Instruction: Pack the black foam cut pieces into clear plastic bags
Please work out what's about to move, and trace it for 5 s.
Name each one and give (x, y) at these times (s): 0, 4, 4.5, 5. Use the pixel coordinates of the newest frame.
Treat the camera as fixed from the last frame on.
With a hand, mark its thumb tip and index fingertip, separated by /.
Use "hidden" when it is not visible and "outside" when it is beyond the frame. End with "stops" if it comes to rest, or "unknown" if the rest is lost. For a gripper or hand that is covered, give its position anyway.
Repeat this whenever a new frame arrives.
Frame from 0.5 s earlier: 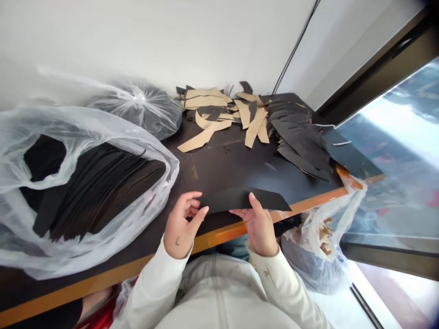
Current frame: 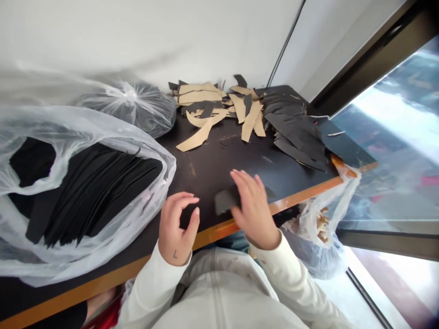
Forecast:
curved black foam piece: (237, 198) hidden (224, 201) (224, 201)
left hand: (195, 210)/(198, 202) (247, 231)/(237, 201) (125, 207)/(89, 188) (133, 198)/(109, 179)
right hand: (234, 200)/(229, 176) (301, 114)/(306, 99) unknown

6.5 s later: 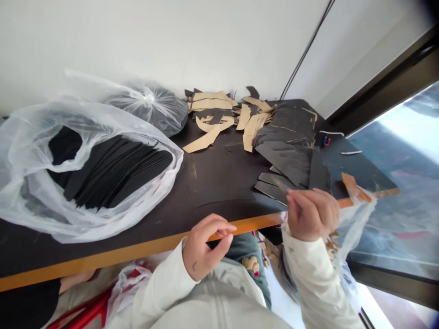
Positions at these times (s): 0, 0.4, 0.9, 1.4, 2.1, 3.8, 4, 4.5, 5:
dark grey adhesive strip: (276, 186) (241, 195) (230, 196) (241, 198) (261, 219) (232, 222) (244, 216) (226, 202) (216, 201)
brown backing paper: hidden hidden hidden (222, 233) (216, 210) hidden hidden hidden hidden
left hand: (227, 232)/(235, 231) (214, 217)/(211, 223) (209, 220)/(209, 230) (216, 231)/(217, 238) (189, 230)/(178, 214) (225, 227)/(223, 223) (230, 226)/(227, 211) (198, 214)/(189, 197) (199, 203)/(197, 199)
right hand: (286, 195)/(284, 195) (238, 214)/(232, 215) (209, 233)/(214, 228) (227, 243)/(228, 243) (286, 229)/(265, 224) unknown

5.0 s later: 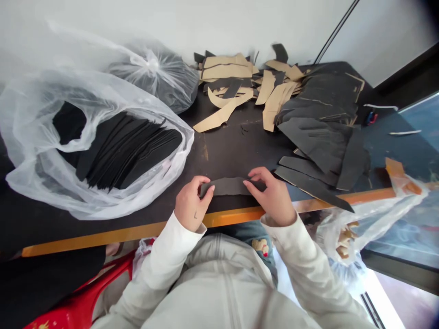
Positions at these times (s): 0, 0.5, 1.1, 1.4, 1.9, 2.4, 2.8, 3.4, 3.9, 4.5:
dark grey adhesive strip: (230, 186) (229, 186) (228, 186) (227, 186) (227, 186) (223, 187) (222, 188) (238, 185) (244, 186) (246, 187)
left hand: (211, 187)/(209, 183) (211, 187)/(210, 184) (211, 186)/(210, 183) (211, 186)/(211, 183) (211, 186)/(208, 179) (201, 188)/(200, 180) (202, 190)/(200, 183) (246, 214)/(238, 180) (243, 212)/(240, 180) (243, 206)/(247, 179)
right hand: (247, 182)/(249, 177) (245, 182)/(241, 180) (245, 181)/(240, 180) (244, 181)/(240, 180) (244, 181)/(238, 179) (243, 182)/(238, 178) (243, 183)/(238, 178) (248, 181)/(247, 168) (263, 183)/(269, 193) (262, 185)/(270, 196)

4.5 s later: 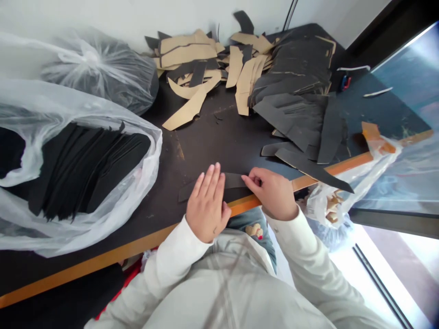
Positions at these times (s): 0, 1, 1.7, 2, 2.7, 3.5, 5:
curved black foam piece: (232, 192) (232, 192) (212, 195) (208, 216) (183, 192) (199, 158) (128, 135)
dark grey adhesive strip: (228, 181) (213, 183) (211, 191) (207, 214) (182, 190) (199, 156) (127, 133)
bunch of tan-backed cut strips: (189, 69) (189, 69) (189, 69) (189, 69) (189, 69) (189, 69) (182, 30)
left hand: (227, 202)/(226, 174) (249, 218)/(260, 184) (217, 227)/(201, 197) (188, 243)/(200, 222) (159, 199)/(154, 175) (126, 186)/(134, 167) unknown
right hand: (243, 177)/(253, 185) (280, 180)/(270, 185) (224, 209)/(222, 185) (225, 219)/(214, 206) (211, 191)/(196, 186) (233, 168)/(213, 155) (176, 93)/(169, 81)

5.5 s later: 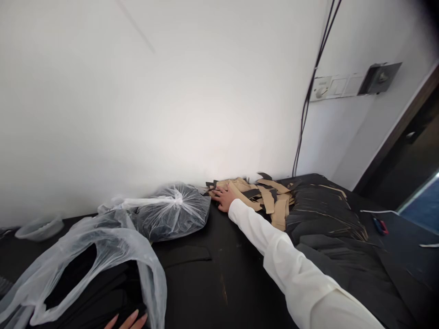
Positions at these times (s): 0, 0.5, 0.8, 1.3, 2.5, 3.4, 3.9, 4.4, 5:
knotted clear bag of black pieces: (171, 212) (171, 212) (171, 212) (171, 212) (211, 201) (236, 204) stops
bunch of tan-backed cut strips: (240, 192) (246, 194) (244, 195) (277, 193) stops
single tan-backed cut strip: hidden hidden hidden hidden (162, 223) (162, 223) (177, 188) (258, 183) hidden
right hand: (218, 206)/(211, 197) (224, 201)/(222, 194) (213, 198)/(214, 192) (209, 205)/(207, 198) (233, 180)/(236, 178) (181, 222)/(170, 215) (165, 192)/(167, 187) (248, 157)/(248, 156) (193, 253)/(181, 241)

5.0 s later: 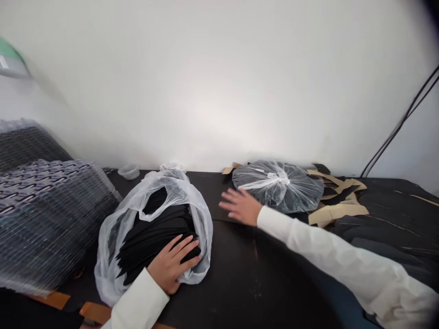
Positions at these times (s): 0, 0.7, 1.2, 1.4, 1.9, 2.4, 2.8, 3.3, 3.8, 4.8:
curved black foam piece: (219, 218) (217, 191) (222, 190) stops
dark grey adhesive strip: (219, 216) (217, 190) (222, 189) stops
curved black foam piece: hidden hidden hidden hidden (174, 274) outside (281, 317) (270, 316) hidden hidden
small stack of black foam pieces: hidden hidden hidden hidden hidden hidden hidden (178, 257) (178, 257) (173, 275)
left hand: (178, 272)/(201, 257) (184, 280)/(202, 258) (164, 274)/(168, 257) (163, 276)/(169, 262) (173, 293)/(178, 289) (282, 322)/(278, 293) (259, 300)/(265, 295) (170, 270)/(172, 255) (170, 270)/(169, 247) (163, 291)/(166, 274)
right hand: (231, 214)/(222, 202) (235, 217)/(228, 215) outside outside outside outside/(312, 318) outside/(304, 308) outside/(276, 303) outside/(266, 303) (184, 285)/(181, 265)

